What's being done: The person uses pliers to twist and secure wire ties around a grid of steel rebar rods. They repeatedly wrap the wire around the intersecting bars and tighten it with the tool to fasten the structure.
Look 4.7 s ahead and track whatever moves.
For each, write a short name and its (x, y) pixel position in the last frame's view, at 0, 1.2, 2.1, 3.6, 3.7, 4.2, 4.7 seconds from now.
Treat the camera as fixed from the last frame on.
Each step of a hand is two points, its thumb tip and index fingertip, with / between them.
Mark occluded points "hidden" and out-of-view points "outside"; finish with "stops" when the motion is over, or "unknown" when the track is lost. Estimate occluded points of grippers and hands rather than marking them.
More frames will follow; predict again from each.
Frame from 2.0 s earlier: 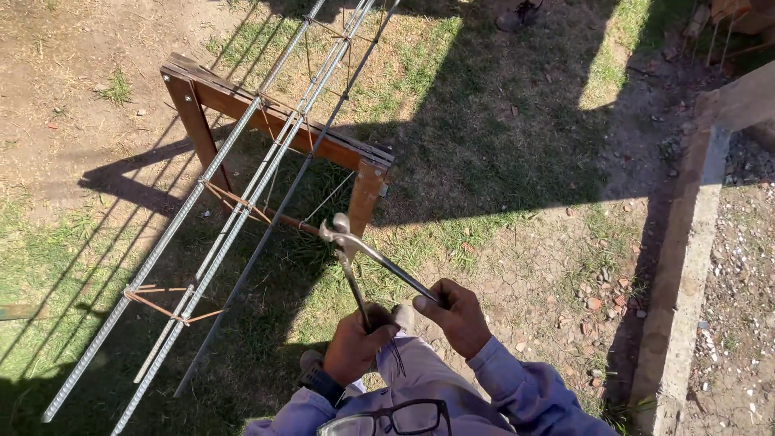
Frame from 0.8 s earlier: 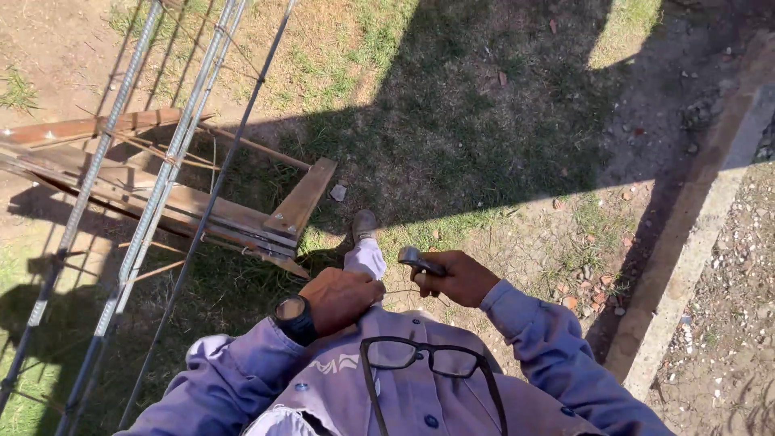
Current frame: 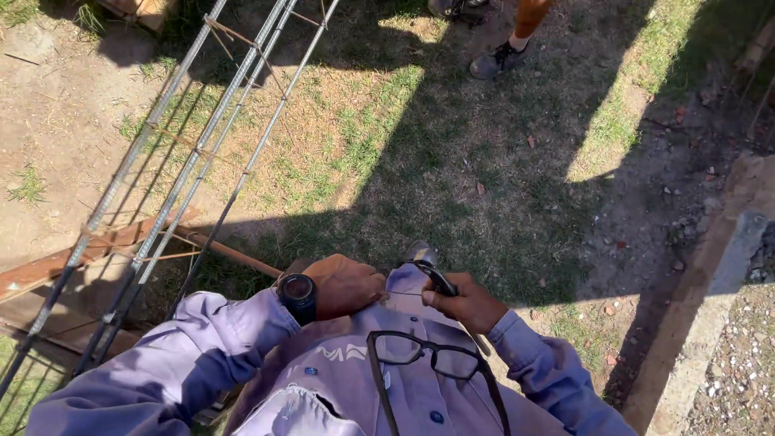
long-handled steel pliers: (440, 282) outside hidden hidden hidden hidden hidden
thin folded wire tie: (400, 293) hidden outside outside outside outside outside
left hand: (379, 293)/(366, 291) (389, 42)/(392, 38) outside outside outside outside outside
right hand: (423, 294)/(424, 300) outside outside outside outside outside outside

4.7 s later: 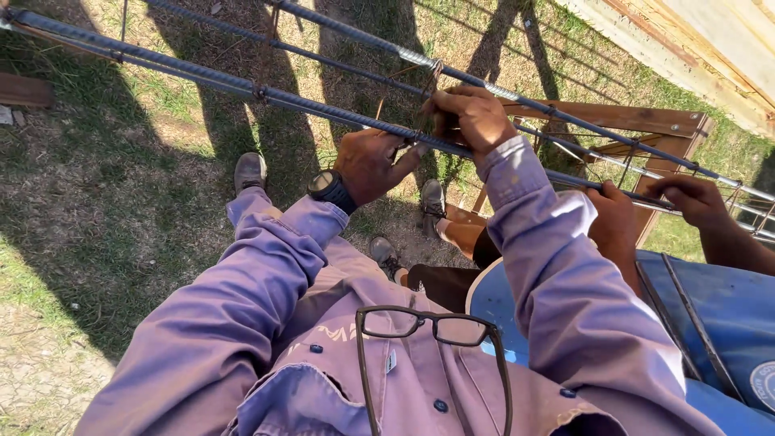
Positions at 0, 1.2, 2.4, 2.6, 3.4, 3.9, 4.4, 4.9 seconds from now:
long-handled steel pliers: hidden hidden hidden hidden (564, 254) (412, 262) (407, 234) (406, 210)
thin folded wire tie: (412, 140) (396, 159) (425, 162) (425, 162) (369, 186) (373, 192) (374, 191) (375, 183)
left hand: (421, 147)/(408, 149) (402, 173)/(395, 143) (411, 162)/(423, 156) (411, 163)/(427, 157) (406, 168)/(411, 163) (414, 171)/(417, 167) (411, 169)/(405, 169) (410, 170)/(399, 171)
right hand: (431, 98)/(433, 104) (406, 142)/(418, 148) (455, 165)/(461, 161) (413, 173)/(438, 158) (567, 261)/(615, 249) (390, 265)/(384, 258) (396, 242)/(394, 237) (387, 214)/(380, 218)

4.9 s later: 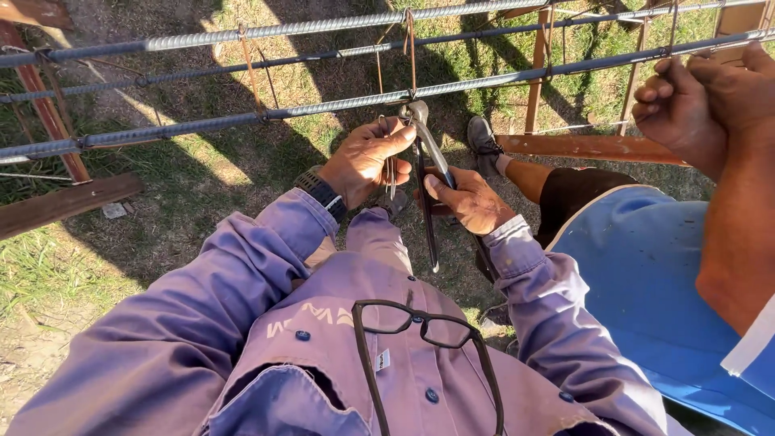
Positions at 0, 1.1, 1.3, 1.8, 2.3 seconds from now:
long-handled steel pliers: (432, 167) (431, 184) (427, 171) (418, 171) (419, 169)
thin folded wire tie: (391, 155) (420, 125) (423, 128) (429, 135) (403, 135)
left hand: (417, 129)/(411, 134) (451, 123)/(440, 153) (469, 152)/(451, 151) (447, 157)/(441, 162) (459, 165)/(434, 160)
right hand: (415, 179)/(412, 184) (422, 268)/(419, 261) (411, 229)/(423, 235) (400, 250)/(404, 241) (412, 229)/(412, 230)

